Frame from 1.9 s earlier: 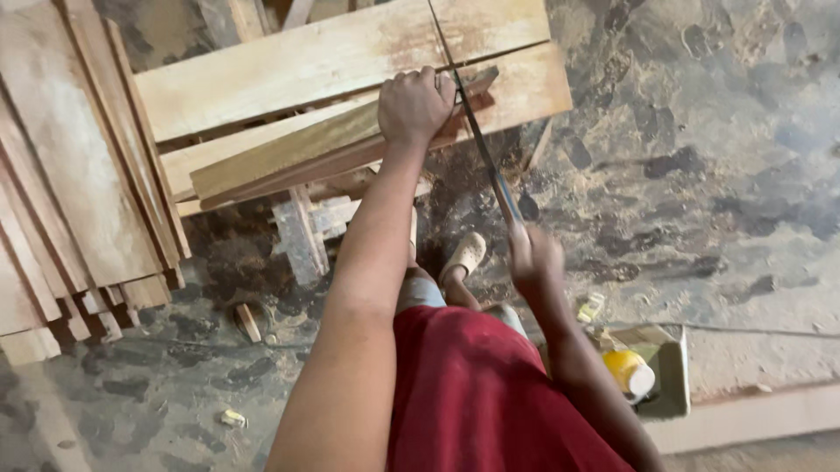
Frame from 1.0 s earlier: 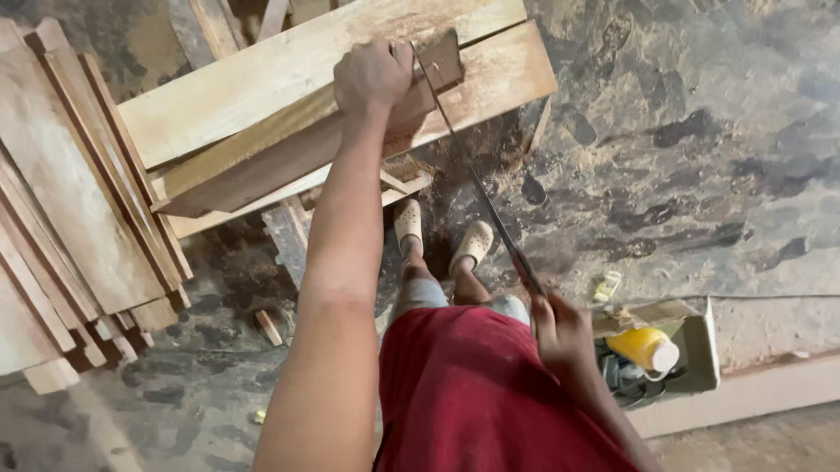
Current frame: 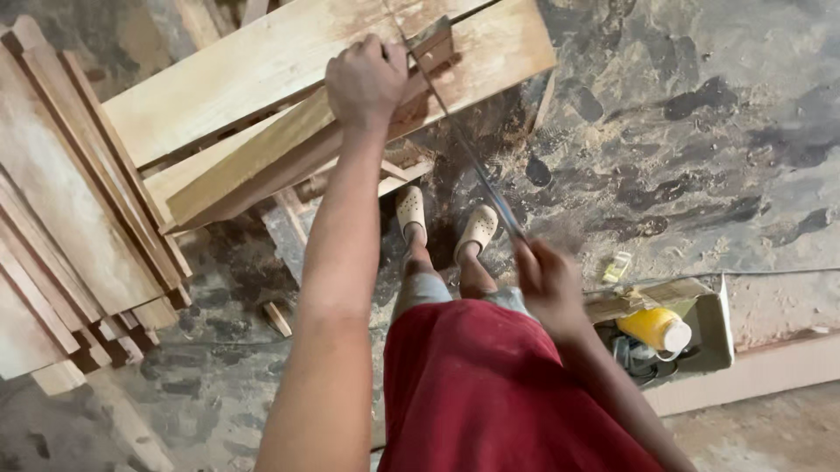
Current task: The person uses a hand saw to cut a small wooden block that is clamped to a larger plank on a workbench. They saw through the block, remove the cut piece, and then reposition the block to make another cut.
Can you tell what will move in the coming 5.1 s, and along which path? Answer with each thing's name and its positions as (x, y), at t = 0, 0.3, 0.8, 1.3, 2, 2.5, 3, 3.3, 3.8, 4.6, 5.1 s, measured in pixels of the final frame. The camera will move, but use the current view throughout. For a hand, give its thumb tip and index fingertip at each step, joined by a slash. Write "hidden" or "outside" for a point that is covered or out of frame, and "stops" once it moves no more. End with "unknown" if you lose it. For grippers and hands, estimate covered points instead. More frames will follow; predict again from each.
hand saw with orange and black handle: (472, 160) (478, 171) (494, 181) (492, 198) (566, 197) (545, 195) (536, 199) (543, 201) (539, 201) (548, 205) (531, 206)
wooden board with notched ends: (304, 134) (309, 130) (315, 121) (316, 145) (313, 134) (321, 122) (330, 107) (327, 106) (322, 95) (320, 116) (329, 130)
left hand: (390, 40)/(383, 64) (390, 34)/(380, 49) (378, 20)/(367, 35) (402, 41)/(391, 51) (407, 45)/(390, 53) (426, 102)/(415, 45) (437, 95)/(421, 42) (440, 97)/(431, 36) (438, 90)/(422, 40) (439, 96)/(421, 49) (439, 122)/(433, 89)
right hand: (519, 240)/(514, 258) (518, 239)/(518, 244) (535, 281)/(542, 283) (531, 270)/(530, 274) (597, 309)/(579, 319) (567, 276)/(549, 284) (574, 273)/(550, 284) (577, 276)/(550, 286) (575, 274)/(550, 286) (584, 277)/(561, 290) (568, 273)/(547, 287)

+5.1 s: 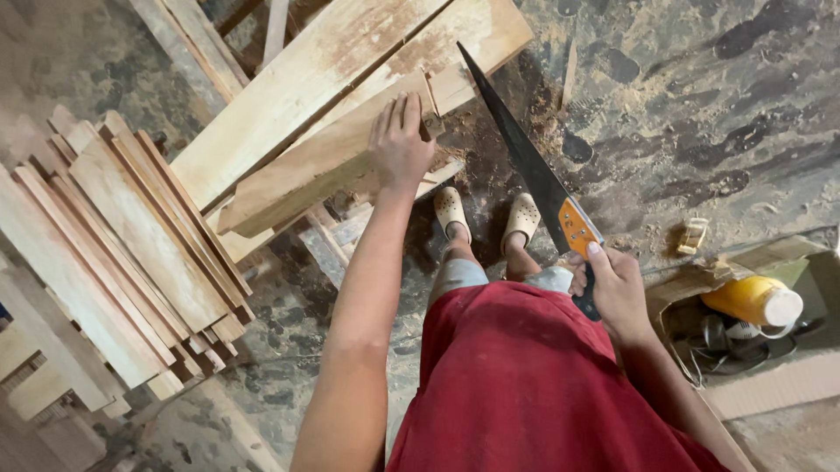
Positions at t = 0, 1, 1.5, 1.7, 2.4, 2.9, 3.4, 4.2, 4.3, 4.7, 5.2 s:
hand saw with orange and black handle: (538, 180) (543, 181) (542, 181) (535, 178) (511, 156) (508, 164) (516, 167) (478, 128) (473, 117) (463, 106) (460, 99)
wooden board with notched ends: (328, 155) (320, 140) (321, 133) (326, 134) (310, 140) (309, 133) (314, 134) (316, 138) (316, 133) (319, 140) (322, 144)
left hand: (428, 121)/(411, 93) (414, 103)/(390, 71) (406, 83)/(384, 53) (408, 81)/(383, 47) (368, 59)/(364, 91) (372, 52)/(369, 85) (377, 54)/(374, 88) (380, 58)/(373, 83) (381, 58)/(373, 78) (384, 59)/(376, 82) (384, 63)/(376, 85)
right hand: (593, 244)/(574, 263) (596, 244)/(581, 261) (594, 249)/(580, 266) (590, 246)/(576, 264) (572, 216)/(544, 233) (579, 227)/(549, 249) (586, 228)/(558, 252) (534, 173)/(520, 197) (527, 170)/(515, 199) (517, 161)/(508, 181) (515, 162)/(508, 184)

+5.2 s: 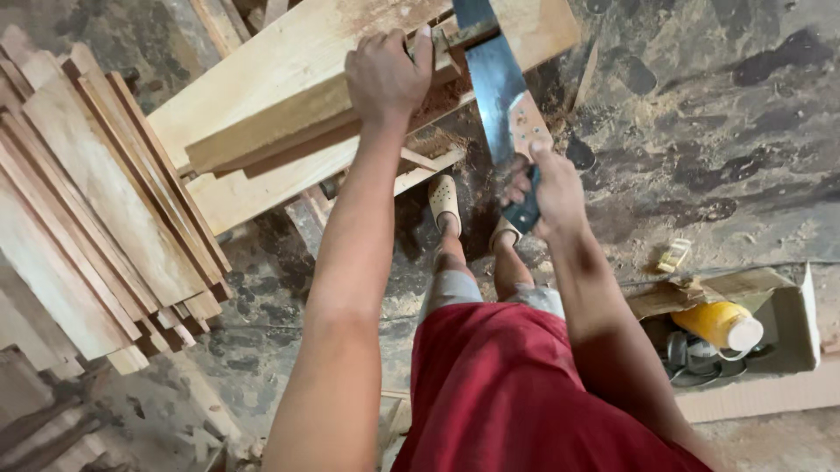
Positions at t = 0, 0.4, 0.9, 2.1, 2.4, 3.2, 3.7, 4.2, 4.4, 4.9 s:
hand saw with orange and black handle: (496, 85) (493, 84) (497, 75) (511, 143) (498, 106) (488, 55) (493, 56) (492, 71) (496, 98) (489, 98)
wooden board with notched ends: (331, 108) (327, 106) (331, 105) (328, 95) (324, 97) (332, 102) (329, 98) (322, 92) (322, 90) (283, 104)
left hand: (419, 27)/(400, 48) (418, 22)/(400, 43) (421, 20)/(401, 42) (419, 26)/(401, 52) (420, 23)/(402, 53) (423, 25)/(406, 57) (423, 18)/(404, 41) (419, 9)/(401, 43) (421, 9)/(403, 35) (409, 21)/(385, 38)
right hand: (542, 164)/(530, 186) (543, 164)/(530, 178) (539, 150)/(528, 167) (547, 195)/(535, 209) (542, 181)/(535, 203) (531, 142)/(525, 160) (535, 148)/(524, 167) (528, 150)/(522, 172) (535, 181)/(525, 193) (522, 169)/(514, 187)

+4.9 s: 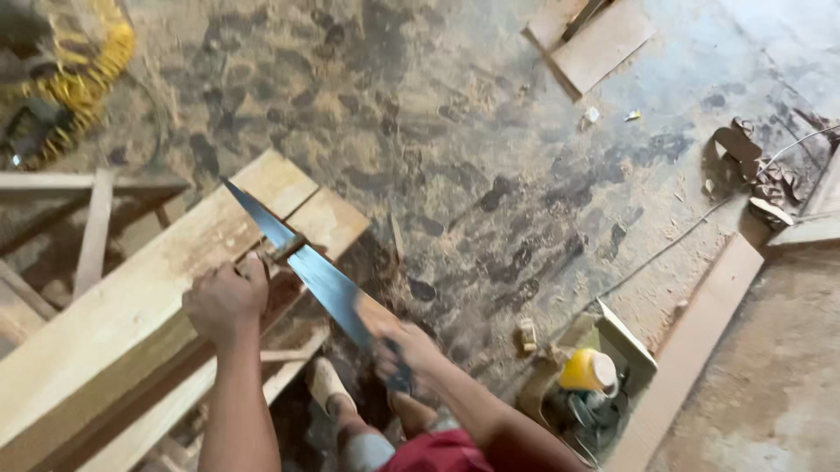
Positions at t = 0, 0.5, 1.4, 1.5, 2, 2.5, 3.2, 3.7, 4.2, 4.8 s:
hand saw with orange and black handle: (331, 288) (339, 291) (350, 303) (316, 262) (326, 241) (327, 249) (371, 299) (349, 299) (345, 297) (338, 257)
wooden board with notched ends: (138, 367) (150, 364) (178, 357) (169, 352) (192, 333) (195, 337) (192, 341) (192, 326) (194, 333) (191, 345)
left hand: (248, 262)/(231, 280) (254, 251)/(237, 269) (265, 262)/(247, 278) (263, 258)/(247, 274) (276, 242)/(261, 255) (273, 242)/(262, 266) (273, 246)/(262, 262) (255, 256)/(239, 281) (256, 259)/(239, 284) (286, 245)/(271, 249)
right hand: (379, 326)/(379, 342) (394, 340)/(395, 356) (394, 332)/(401, 354) (365, 307)/(370, 322) (385, 295)/(386, 309) (379, 297)/(385, 310) (413, 331)/(409, 339) (397, 338)/(404, 348) (394, 336)/(404, 349) (391, 300)/(386, 313)

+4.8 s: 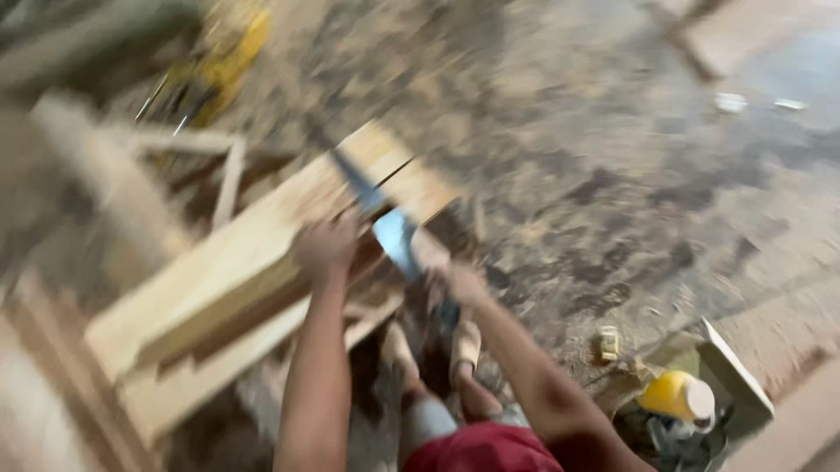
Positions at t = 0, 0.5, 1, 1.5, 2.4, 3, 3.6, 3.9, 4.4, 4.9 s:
hand saw with orange and black handle: (392, 233) (417, 262) (416, 255) (390, 223) (398, 246) (431, 281) (497, 254) (458, 251) (429, 237) (415, 242)
wooden board with notched ends: (256, 295) (254, 287) (262, 290) (267, 282) (275, 280) (272, 286) (285, 296) (282, 309) (277, 334) (306, 339)
left hand: (345, 215)/(332, 218) (334, 201)/(319, 213) (337, 204)/(322, 213) (334, 203)/(330, 231) (340, 204)/(330, 225) (345, 206)/(333, 220) (369, 217)/(353, 207) (373, 235)/(373, 212) (303, 331)/(248, 311) (319, 343)/(293, 329)
right hand: (439, 281)/(433, 293) (474, 311)/(473, 318) (471, 302)/(471, 316) (458, 290)/(449, 301) (438, 295)/(445, 302) (474, 337)/(476, 345) (558, 322)/(541, 334) (519, 296)/(506, 315) (490, 253)/(482, 274) (477, 271)/(466, 288)

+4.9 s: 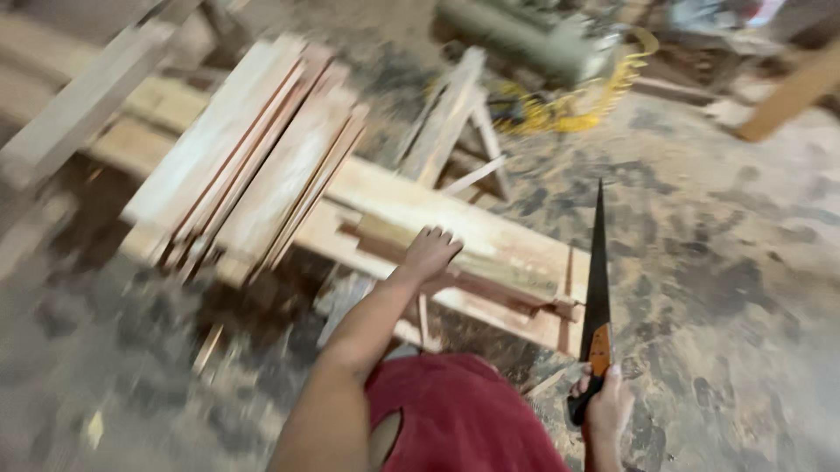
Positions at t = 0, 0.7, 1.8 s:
hand saw with orange and black handle: (597, 304) (525, 289) (464, 235)
left hand: (455, 278)/(456, 253) (449, 192)/(443, 162) (438, 283)/(430, 266)
right hand: (615, 365)/(589, 366) (547, 353)/(529, 371) (492, 302)/(499, 292)

